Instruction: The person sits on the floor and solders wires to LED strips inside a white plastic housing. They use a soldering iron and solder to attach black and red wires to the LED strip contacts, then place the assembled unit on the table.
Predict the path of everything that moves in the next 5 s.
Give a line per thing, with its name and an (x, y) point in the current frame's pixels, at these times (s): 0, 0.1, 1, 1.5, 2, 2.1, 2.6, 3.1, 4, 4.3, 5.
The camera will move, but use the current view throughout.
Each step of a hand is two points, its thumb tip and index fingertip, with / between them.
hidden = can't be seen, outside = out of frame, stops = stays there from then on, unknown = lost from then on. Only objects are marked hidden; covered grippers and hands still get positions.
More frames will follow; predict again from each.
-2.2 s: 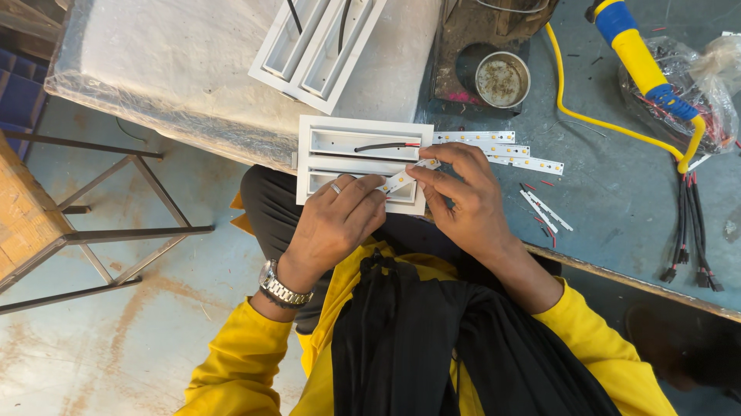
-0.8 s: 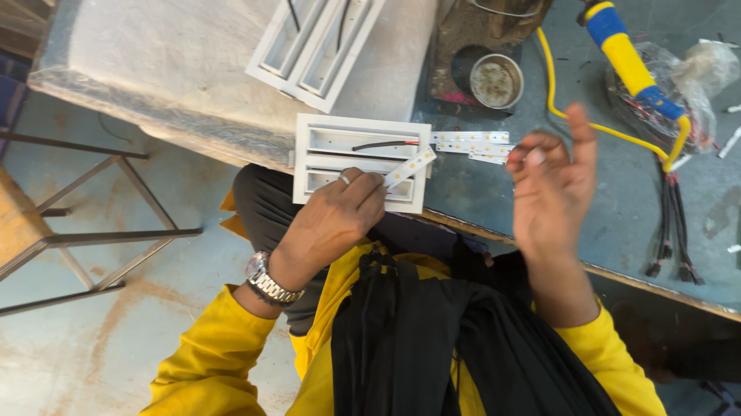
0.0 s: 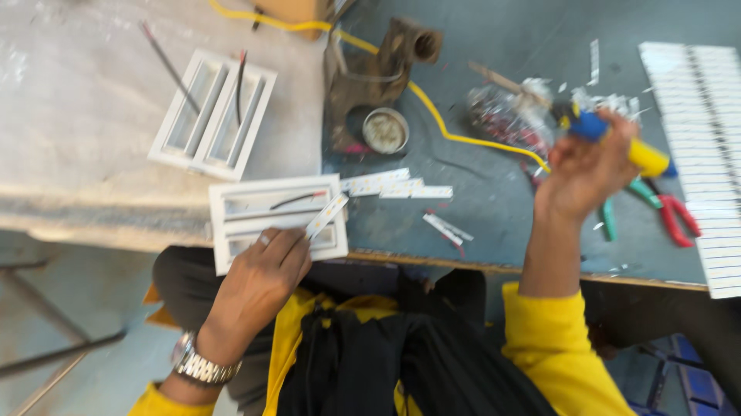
yellow and blue soldering iron: (588, 125) (609, 156) (602, 192) (529, 195) (509, 187) (508, 186) (533, 195) (446, 239) (400, 243) (410, 242) (415, 244)
left hand: (299, 262)/(302, 249) (293, 266)/(301, 250) (303, 258)/(300, 243) (303, 260)/(300, 248) (303, 260)/(299, 250) (303, 259)/(299, 249) (300, 262)/(300, 250) (307, 256)/(305, 247) (306, 250)/(304, 249) (305, 251)/(303, 250) (311, 245)/(305, 244)
right hand: (624, 131)/(597, 121) (648, 153)/(612, 151) (624, 184)/(605, 185) (554, 190)/(546, 189) (529, 183)/(524, 181) (527, 183)/(523, 180) (563, 194)/(553, 192) (479, 240)/(475, 223) (419, 244)/(418, 231) (432, 242)/(430, 229) (434, 243)/(432, 229)

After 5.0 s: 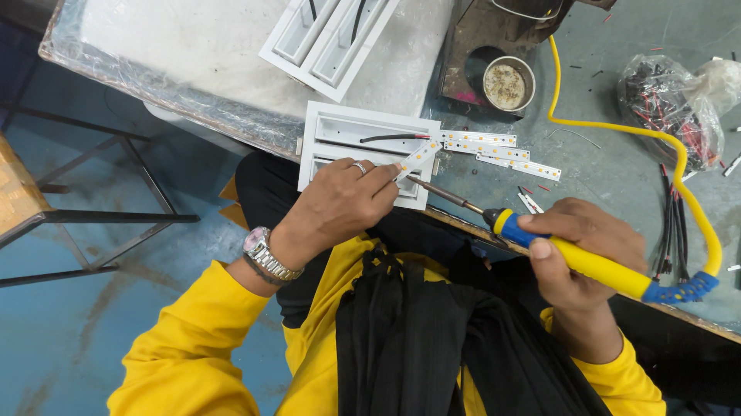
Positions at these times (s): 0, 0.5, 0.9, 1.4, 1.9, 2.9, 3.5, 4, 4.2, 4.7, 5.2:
yellow and blue soldering iron: (519, 231) (553, 228) (639, 231) (635, 224) (620, 218) (495, 240) (494, 234) (505, 235) (499, 231) (498, 229) (522, 237)
white LED strip: (411, 163) (405, 167) (388, 153) (406, 177) stops
left hand: (385, 193)/(380, 191) (382, 193)/(380, 186) (370, 180)/(369, 172) (384, 188)/(382, 180) (383, 182)/(381, 175) stops
right hand: (530, 234)/(530, 217) (585, 242)/(578, 220) (688, 259)/(669, 226) (639, 271)/(673, 227) (626, 261)/(649, 223) (503, 247)/(502, 230) (502, 239)/(501, 224) (517, 242)/(516, 223) (511, 238)/(510, 221) (512, 235)/(509, 219) (547, 246)/(540, 223)

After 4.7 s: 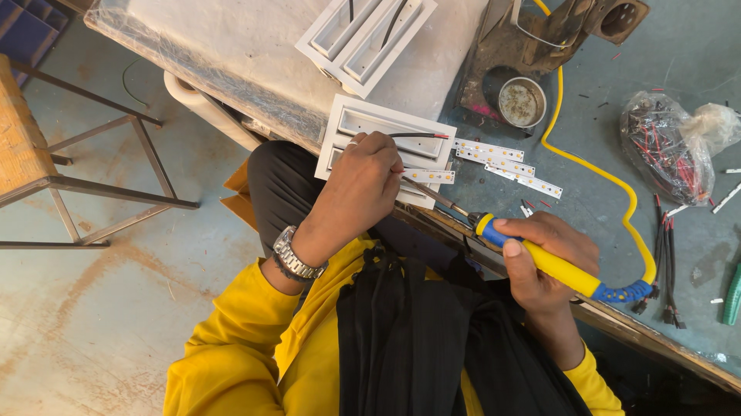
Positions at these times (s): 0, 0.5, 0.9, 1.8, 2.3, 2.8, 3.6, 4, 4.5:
yellow and blue soldering iron: (497, 231) (519, 241) (621, 242) (518, 200) (517, 200) (489, 181) (476, 172) stops
white LED strip: (417, 176) (417, 177) (428, 171) (416, 196) (422, 192) (413, 170) (407, 185) stops
black cable with red lead: hidden hidden hidden (394, 186) (380, 179) hidden hidden hidden hidden
left hand: (391, 174)/(395, 172) (391, 175)/(394, 173) (393, 182)/(394, 176) (402, 194)/(404, 188) (403, 190)/(398, 189) (398, 185)/(394, 179) (390, 185)/(387, 181) stops
right hand: (509, 237)/(508, 223) (541, 250)/(537, 230) (608, 274)/(654, 252) (458, 198)/(477, 208) (445, 211)/(479, 206) (434, 195)/(457, 190) (424, 193)/(444, 185) stops

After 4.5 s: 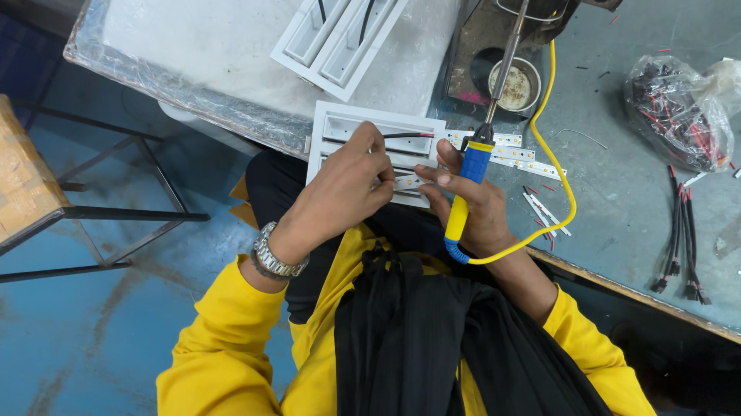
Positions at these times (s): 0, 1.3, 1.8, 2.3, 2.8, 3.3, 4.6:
yellow and blue soldering iron: (475, 163) (516, 185) (727, 240) (643, 190) (636, 185) (668, 215) (509, 224)
left hand: (390, 184)/(383, 182) (390, 181)/(380, 178) (378, 184)/(372, 181) (377, 186)/(371, 184) (376, 187)/(371, 186) (383, 184)/(374, 183) (387, 175)/(377, 175)
right hand: (423, 189)/(442, 179) (481, 211)/(490, 201) outside (674, 190)/(663, 185) (665, 185)/(656, 181) (707, 223)/(701, 214) (525, 227)/(521, 213)

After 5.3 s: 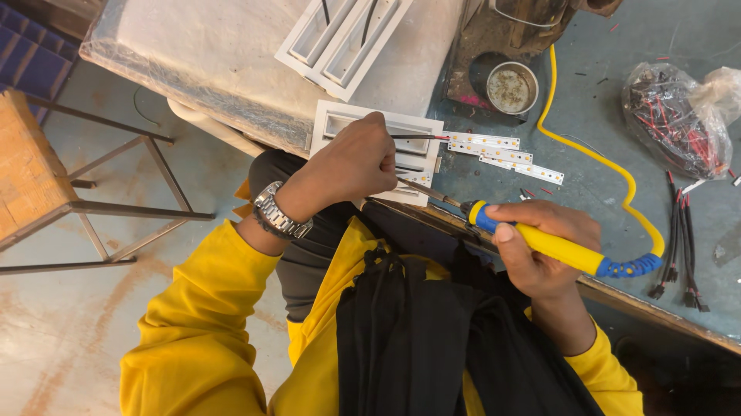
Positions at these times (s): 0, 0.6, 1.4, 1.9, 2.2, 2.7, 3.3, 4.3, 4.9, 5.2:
yellow and blue soldering iron: (490, 218) (497, 221) (635, 223) (653, 170) (564, 87) (555, 68) (576, 62) (538, 143) (525, 136) (578, 143)
round metal flux tin: (512, 88) (512, 88) (512, 88) (512, 88) (512, 88) (497, 87) (502, 90) (466, 161) (465, 160) (485, 150)
black cable with red lead: (412, 136) (412, 136) (412, 136) (390, 139) (380, 148) (381, 138) (386, 139) (400, 140) (405, 139) (400, 145)
black cable with red lead: hidden hidden (377, 158) (390, 175) stops
left hand: (384, 174)/(373, 175) (383, 179)/(375, 176) (395, 168)/(392, 151) (402, 147)/(405, 139) (390, 156)/(395, 148) (391, 149)/(412, 132) (401, 148)/(417, 119) (410, 153)/(415, 127) (416, 150)/(420, 127) (417, 152)/(407, 131)
right hand: (499, 219)/(499, 209) (512, 224)/(512, 214) (668, 246)/(676, 227) (609, 212)/(629, 183) (486, 140)/(529, 101) (478, 130)/(516, 78) (490, 124)/(537, 74) (460, 197)/(501, 150) (460, 195)/(491, 145) (472, 190)/(535, 152)

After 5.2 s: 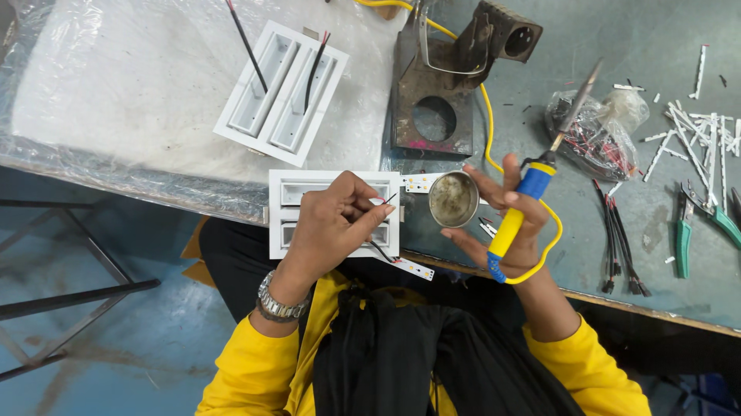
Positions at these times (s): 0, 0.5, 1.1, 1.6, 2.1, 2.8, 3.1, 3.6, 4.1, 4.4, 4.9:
yellow and blue soldering iron: (534, 183) (528, 178) (521, 171) (514, 175) (500, 196) (501, 206) (504, 210) (505, 215) (510, 212) (505, 209) (494, 225)
round metal flux tin: (453, 199) (447, 186) (433, 180) (426, 178) (419, 183) (419, 186) (420, 189) (421, 193) (426, 192) (423, 189) (413, 200)
left hand: (388, 208)/(373, 188) (386, 207)/(387, 201) (387, 208)/(383, 207) (388, 211)/(381, 210) (390, 213)/(380, 213) (390, 214)/(378, 213) (387, 214)/(376, 213) (386, 212)/(376, 212) (384, 211)/(377, 208) (382, 216)/(376, 213) (382, 215)/(369, 212)
right hand: (444, 232)/(500, 197) (435, 221)/(495, 195) (423, 220)/(485, 190) (416, 217)/(476, 190) (409, 214)/(457, 210) (409, 216)/(460, 217) (409, 220)/(463, 223) (410, 225)/(463, 228) (417, 221)/(471, 224) (418, 220)/(466, 225) (445, 244)/(447, 184)

